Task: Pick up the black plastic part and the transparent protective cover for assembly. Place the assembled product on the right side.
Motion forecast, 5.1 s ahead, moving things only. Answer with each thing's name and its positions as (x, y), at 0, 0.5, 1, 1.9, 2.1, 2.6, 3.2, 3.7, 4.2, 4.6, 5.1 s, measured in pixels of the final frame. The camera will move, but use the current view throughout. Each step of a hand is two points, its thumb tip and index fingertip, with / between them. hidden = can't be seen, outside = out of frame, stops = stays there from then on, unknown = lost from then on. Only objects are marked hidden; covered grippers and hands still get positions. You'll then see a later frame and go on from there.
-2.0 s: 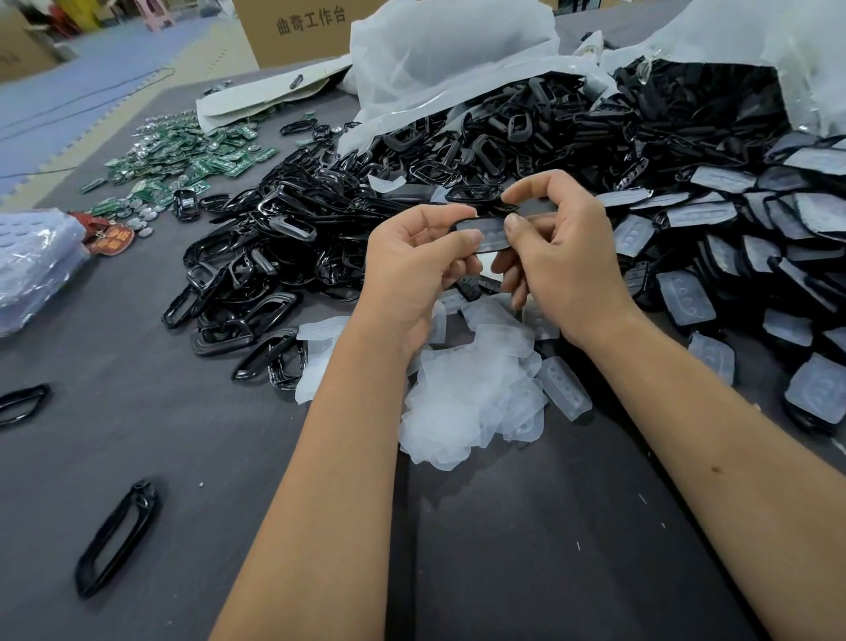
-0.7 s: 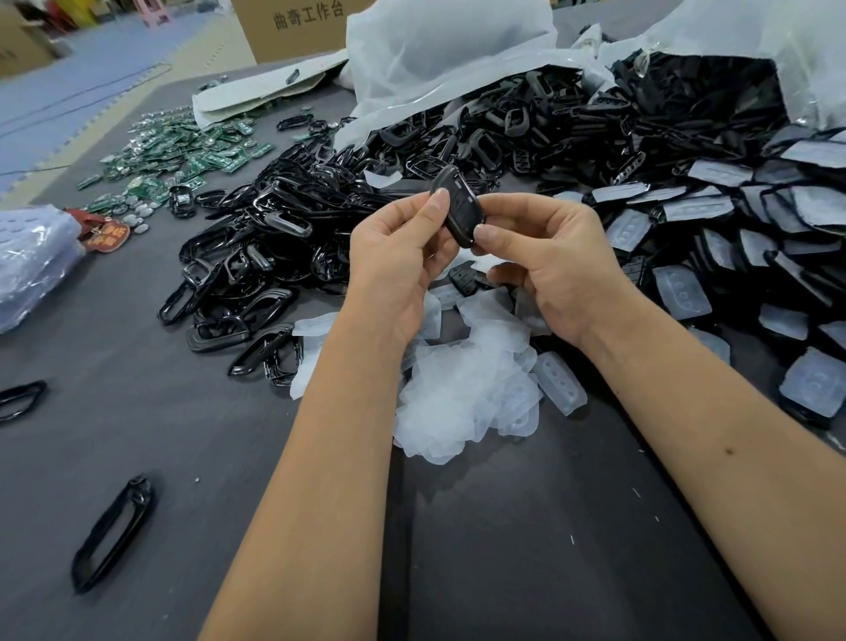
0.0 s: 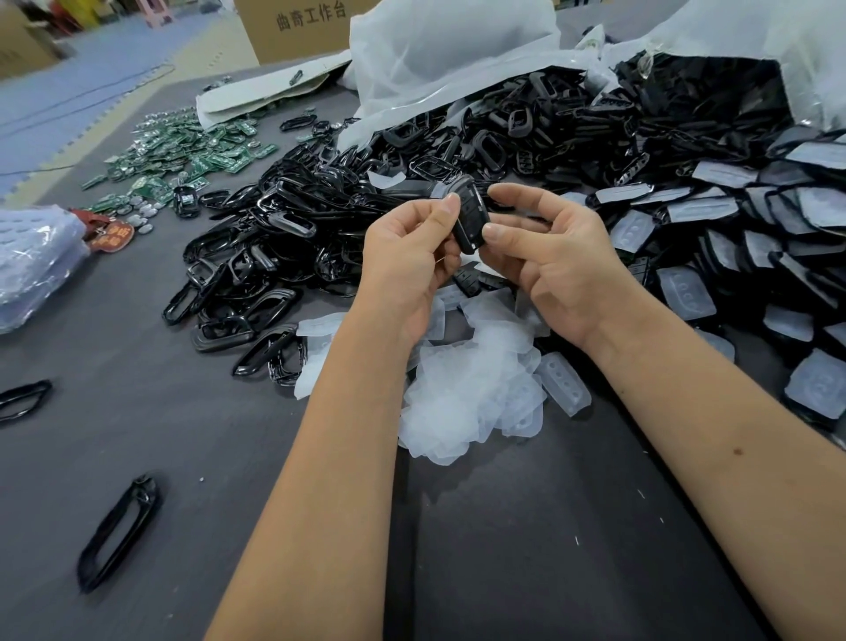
black key fob shell with translucent cover: (469, 217) (478, 226) (495, 220) (725, 195) hidden hidden hidden hidden hidden hidden hidden
black plastic key fob frame: hidden hidden hidden hidden hidden hidden (463, 223) (429, 215) (441, 223) (450, 233) (451, 222)
small black button insert: hidden hidden hidden hidden hidden hidden hidden (464, 274) (476, 206) (483, 203) (492, 200)
left hand: (453, 206)/(458, 222) (462, 216)/(468, 228) (481, 221)/(481, 204) (670, 220)/(689, 200) (606, 226)/(625, 218) (437, 228)/(448, 212) (460, 231)/(454, 218) (414, 245)/(403, 204) (433, 200)/(435, 192) (426, 214)/(418, 219) (419, 221)/(438, 213)
right hand: (483, 234)/(488, 198) (495, 229)/(490, 200) (513, 232)/(514, 188) (770, 162)/(714, 180) (700, 167)/(652, 178) (501, 211)/(477, 206) (489, 242)/(479, 200) (459, 285)/(473, 271) (478, 217)/(491, 222) (494, 210)/(509, 218) (497, 217)/(502, 205)

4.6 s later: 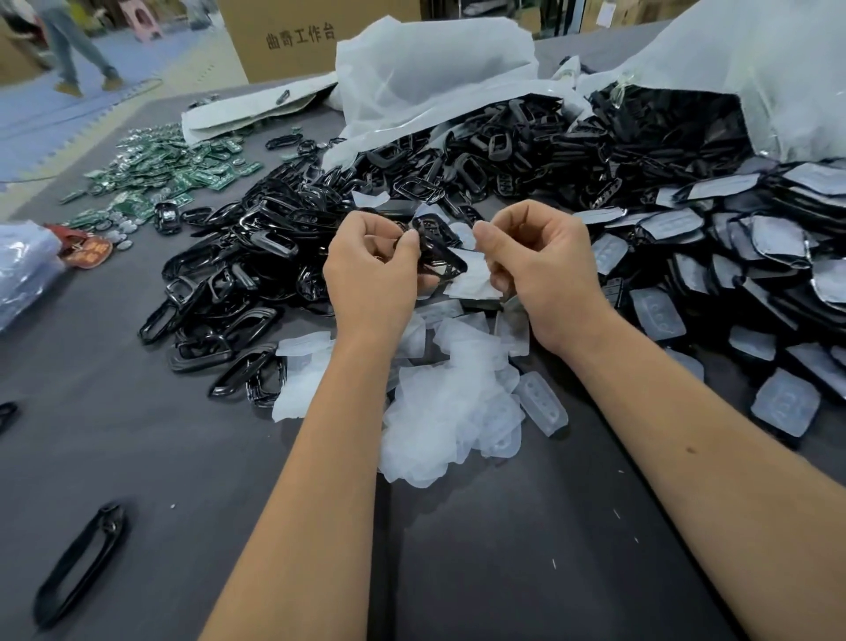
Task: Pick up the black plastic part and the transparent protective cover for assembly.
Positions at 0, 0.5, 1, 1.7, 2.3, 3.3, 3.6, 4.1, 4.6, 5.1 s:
black plastic key fob frame: (431, 254) (432, 243) (428, 244) (442, 245) (450, 244) (405, 225) (398, 220) (398, 219) (396, 219) (386, 214)
small black button insert: (463, 226) (471, 223) (462, 232) (446, 251) (450, 248) (409, 225) (402, 220) (402, 218) (400, 218) (390, 212)
small clump of translucent covers: (473, 275) (473, 275) (473, 275) (473, 275) (473, 275) (461, 314) (456, 278) (466, 286) stops
left hand: (407, 235)/(400, 239) (400, 241)/(419, 234) (406, 247)/(422, 230) (415, 255)/(430, 237) (436, 256)/(432, 237) (396, 232)/(386, 224) (390, 229)/(380, 221) (391, 228)/(378, 223) (390, 228)/(377, 221) (380, 225)/(368, 220)
right hand: (473, 233)/(488, 240) (477, 239)/(481, 228) (473, 243)/(481, 233) (467, 242)/(473, 241) (463, 245)/(485, 236) (445, 296)/(459, 297) (462, 257)/(469, 264) (449, 245)/(464, 279) (425, 230)/(466, 270) (423, 295)/(430, 298)

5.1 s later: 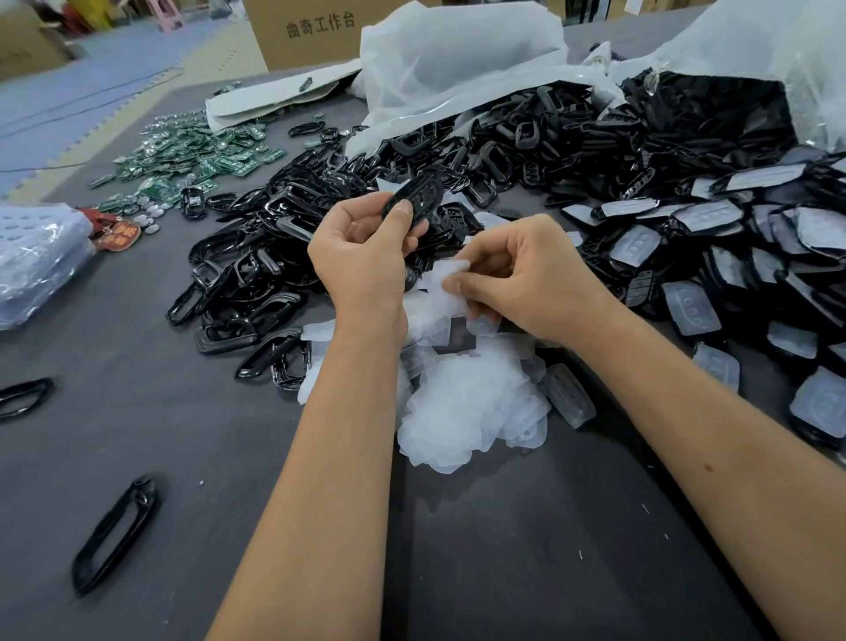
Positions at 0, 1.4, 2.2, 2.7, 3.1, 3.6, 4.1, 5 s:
black plastic key fob frame: (414, 200) (438, 209) (453, 220) (463, 223) (474, 230) stops
small black button insert: (418, 198) (442, 207) (457, 220) hidden hidden hidden hidden hidden
translucent protective cover: (449, 284) (504, 226) (515, 187) (479, 219) (478, 230) stops
left hand: (407, 211)/(395, 205) (431, 219)/(421, 211) (443, 234)/(441, 211) (446, 235)/(457, 213) (435, 234)/(466, 213) (461, 235)/(466, 212) stops
right hand: (449, 283)/(456, 286) (495, 203)/(511, 216) (513, 199)/(498, 205) (497, 214)/(487, 209) (498, 212)/(509, 225) (496, 212)/(507, 228) (497, 213)/(508, 230) (486, 222)/(512, 224)

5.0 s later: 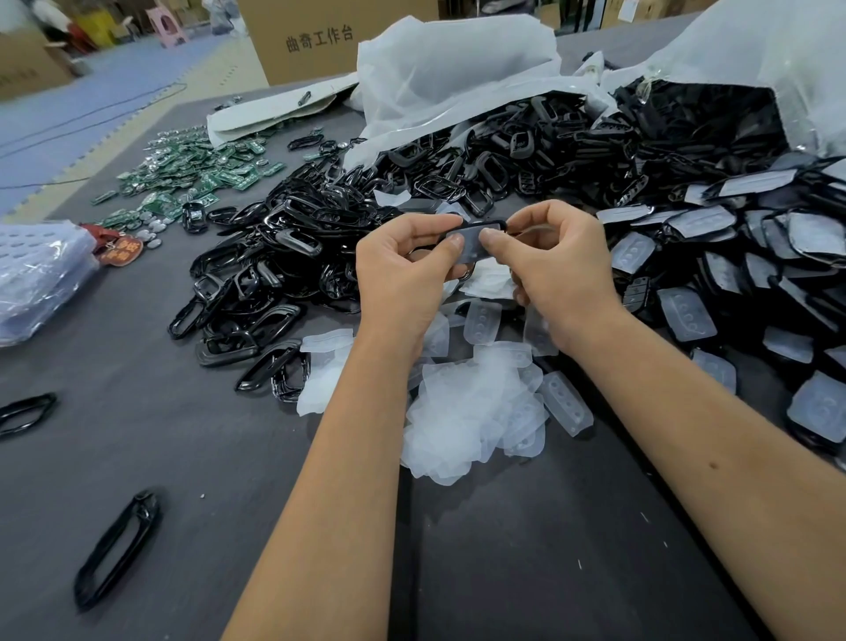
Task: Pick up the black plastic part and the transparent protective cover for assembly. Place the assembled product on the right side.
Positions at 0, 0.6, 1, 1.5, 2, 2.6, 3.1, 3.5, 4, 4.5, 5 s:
black plastic key fob frame: (472, 242) (479, 243) (474, 244) (477, 247) (472, 249) (459, 221) (463, 233) (471, 242) (474, 244) (543, 234) (729, 228)
left hand: (458, 243)/(460, 226) (461, 244)/(467, 230) (458, 244)/(465, 230) (465, 248)/(465, 234) (459, 251)/(458, 238) (443, 225)/(448, 218) (447, 225)/(455, 224) (454, 231)/(464, 237) (459, 232)/(466, 243) (508, 228)/(527, 204) (682, 255)/(709, 235)
right hand: (482, 233)/(508, 234) (487, 236)/(487, 243) (489, 230)/(490, 238) (494, 233)/(493, 248) (489, 237)/(489, 224) (476, 236)/(475, 237) (483, 254)/(477, 228) (492, 251)/(478, 218) (495, 255)/(483, 220) (568, 245)/(545, 214) (784, 205)/(715, 217)

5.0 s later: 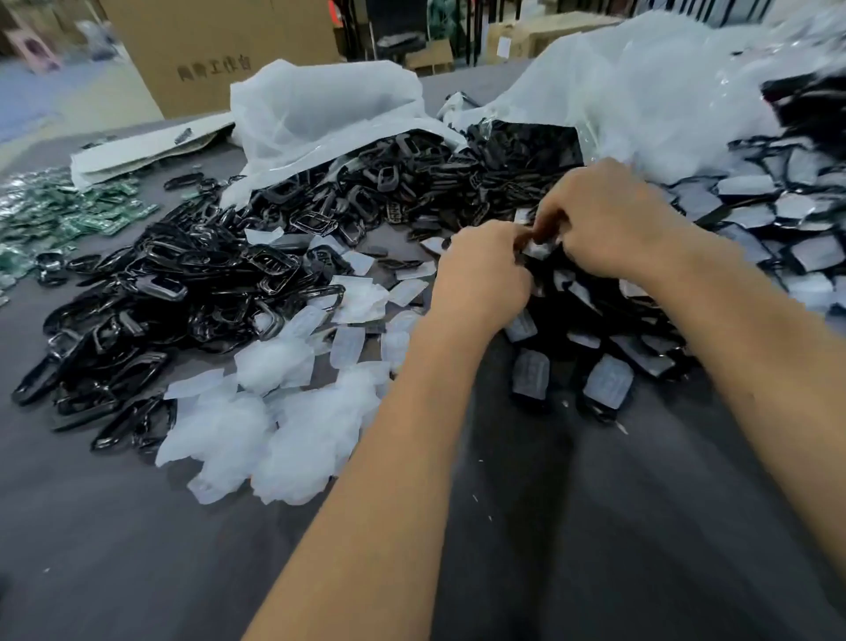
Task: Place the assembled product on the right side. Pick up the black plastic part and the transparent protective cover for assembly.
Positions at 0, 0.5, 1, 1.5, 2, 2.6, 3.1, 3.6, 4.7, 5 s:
black plastic key fob frame: hidden hidden (286, 263) (310, 266) (299, 259) (301, 261) (308, 263) (319, 269) (329, 280) (329, 279)
small black button insert: hidden hidden hidden hidden hidden (408, 428) (370, 410) (351, 264) (333, 281) (333, 282)
bunch of translucent covers: (376, 426) (376, 426) (376, 426) (379, 436) (370, 429) (344, 328) (352, 338) (359, 348) stops
translucent protective cover: (419, 410) (419, 410) (419, 410) (433, 438) (429, 441) (429, 465) (408, 446) hidden hidden hidden
left hand: (505, 270)/(526, 251) (327, 292)/(347, 265) (279, 274)/(276, 272) (301, 288)/(299, 263) (293, 287)/(291, 258) (294, 288)/(290, 258) (299, 291)/(299, 257) (301, 286)/(302, 264) (318, 287)/(320, 267) (321, 291)/(319, 270)
right hand: (571, 225)/(528, 237) (427, 290)/(396, 300) (388, 360)/(377, 347) (386, 404)/(377, 381) (372, 448)/(380, 400) (351, 351)/(340, 316) (381, 422)/(374, 411) (361, 261)/(350, 264) (345, 275)/(349, 283) (339, 274)/(358, 280)

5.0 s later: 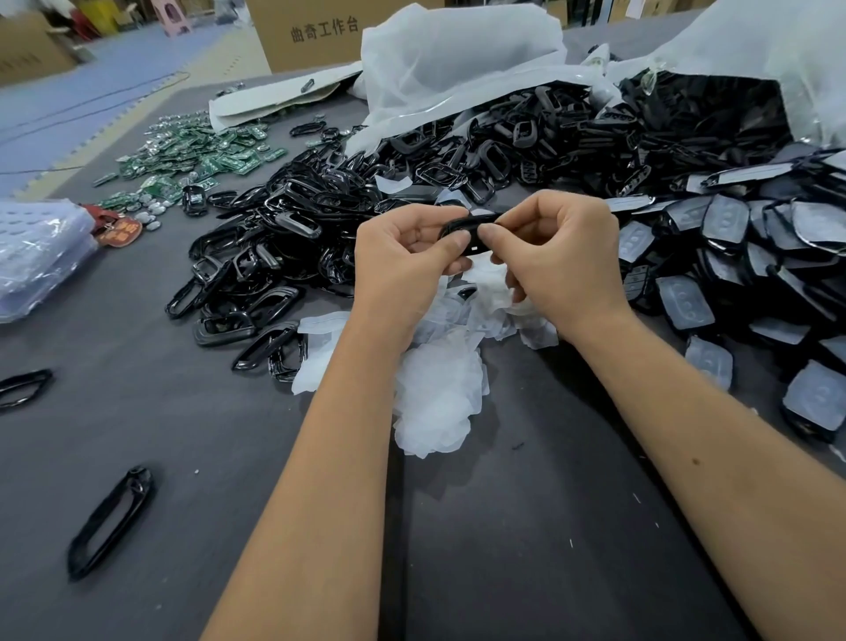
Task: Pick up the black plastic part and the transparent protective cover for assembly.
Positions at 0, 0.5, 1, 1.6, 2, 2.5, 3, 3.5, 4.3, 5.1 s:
black plastic key fob frame: (471, 233) (470, 235) (386, 201) (423, 213) (445, 226) (469, 227) (476, 231) stops
small black button insert: (473, 237) (471, 239) (390, 201) (428, 213) hidden hidden hidden hidden hidden hidden
translucent protective cover: hidden hidden hidden (476, 221) (480, 209) (471, 233) (477, 232) (478, 232) (476, 231) (473, 238)
left hand: (458, 245)/(460, 222) (461, 246)/(464, 225) (383, 216)/(376, 196) (416, 227)/(414, 202) (445, 235)/(449, 208) (434, 222)/(465, 211) (454, 236)/(474, 215) (461, 241)/(473, 213) (467, 240)/(472, 214) (464, 247)/(476, 222)
right hand: (484, 228)/(502, 237) (481, 233)/(488, 234) (413, 325)/(436, 297) (476, 231)/(494, 230) (493, 215)/(486, 206) (488, 216)/(496, 225) (498, 207)/(508, 228) (497, 208)/(508, 229) (494, 214)/(504, 229) (491, 220)/(500, 214)

